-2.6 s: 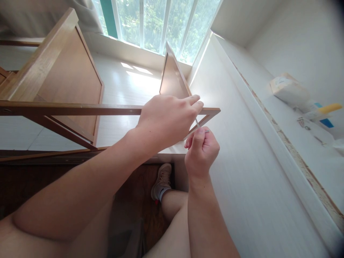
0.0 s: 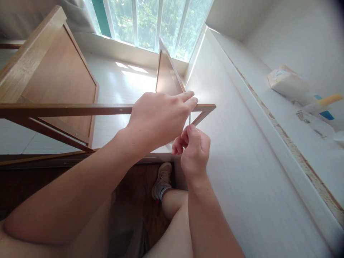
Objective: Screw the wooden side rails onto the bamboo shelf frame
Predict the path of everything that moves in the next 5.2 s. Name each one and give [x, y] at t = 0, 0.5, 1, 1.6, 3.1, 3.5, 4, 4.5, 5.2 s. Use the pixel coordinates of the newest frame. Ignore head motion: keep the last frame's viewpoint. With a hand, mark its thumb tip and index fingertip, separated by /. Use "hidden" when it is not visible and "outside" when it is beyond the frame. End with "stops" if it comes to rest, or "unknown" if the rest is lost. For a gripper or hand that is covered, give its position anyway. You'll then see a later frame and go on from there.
right hand: [192, 126]/[186, 146] [197, 124]/[195, 144] [194, 126]/[186, 147] [195, 124]/[189, 143] [198, 122]/[192, 142] [193, 122]/[190, 144] [193, 121]/[187, 146] [198, 118]/[201, 142] [195, 120]/[194, 143]

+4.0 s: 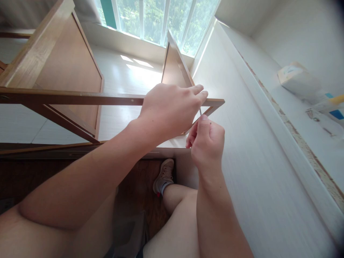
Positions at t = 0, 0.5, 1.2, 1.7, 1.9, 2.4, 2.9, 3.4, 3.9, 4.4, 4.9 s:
right hand: [203, 114]/[195, 139] [208, 112]/[210, 135] [204, 114]/[202, 136] [202, 113]/[199, 137] [206, 114]/[206, 135] [206, 113]/[207, 136] [204, 113]/[198, 138] [208, 112]/[208, 136] [208, 112]/[207, 137] [205, 115]/[204, 139] [209, 110]/[208, 134]

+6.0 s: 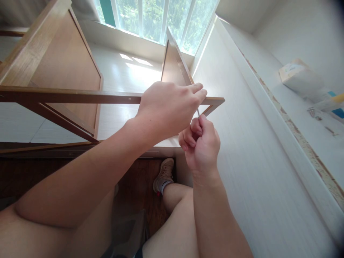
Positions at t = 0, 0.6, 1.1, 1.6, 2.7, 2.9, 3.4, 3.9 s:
right hand: [204, 112]/[202, 136] [202, 114]/[196, 137] [201, 114]/[194, 138] [204, 112]/[198, 135] [206, 110]/[205, 135] [203, 112]/[204, 138] [208, 105]/[203, 132] [208, 107]/[209, 133]

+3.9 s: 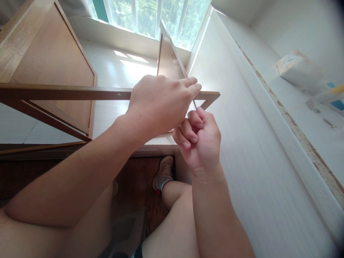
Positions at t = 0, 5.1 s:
right hand: [201, 101]/[203, 129] [190, 112]/[185, 138]

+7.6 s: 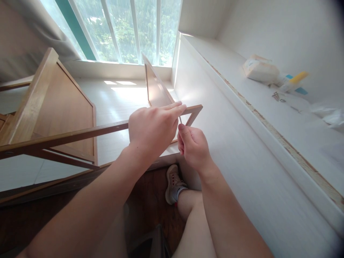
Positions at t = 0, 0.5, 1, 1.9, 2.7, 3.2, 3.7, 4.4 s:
right hand: [181, 123]/[182, 146] [181, 121]/[184, 143] [185, 123]/[192, 141] [177, 125]/[181, 147] [180, 121]/[182, 146] [184, 120]/[190, 140] [186, 122]/[195, 140] [181, 121]/[188, 141]

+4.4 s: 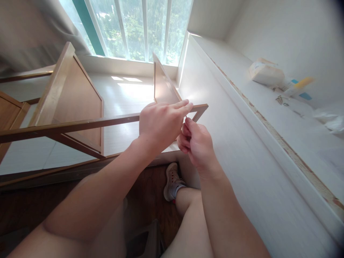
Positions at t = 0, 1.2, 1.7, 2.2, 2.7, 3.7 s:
small metal hex key: [187, 118] [186, 117] hidden hidden hidden [193, 123]
left hand: [179, 113]/[191, 108] [179, 114]/[193, 108] [179, 117]/[193, 110] [181, 116]/[191, 110] [182, 115]/[194, 111] [177, 117]/[188, 118]
right hand: [187, 117]/[192, 137] [185, 116]/[187, 139] [178, 118]/[186, 140] [190, 114]/[193, 135] [190, 114]/[196, 134] [195, 124]/[193, 140]

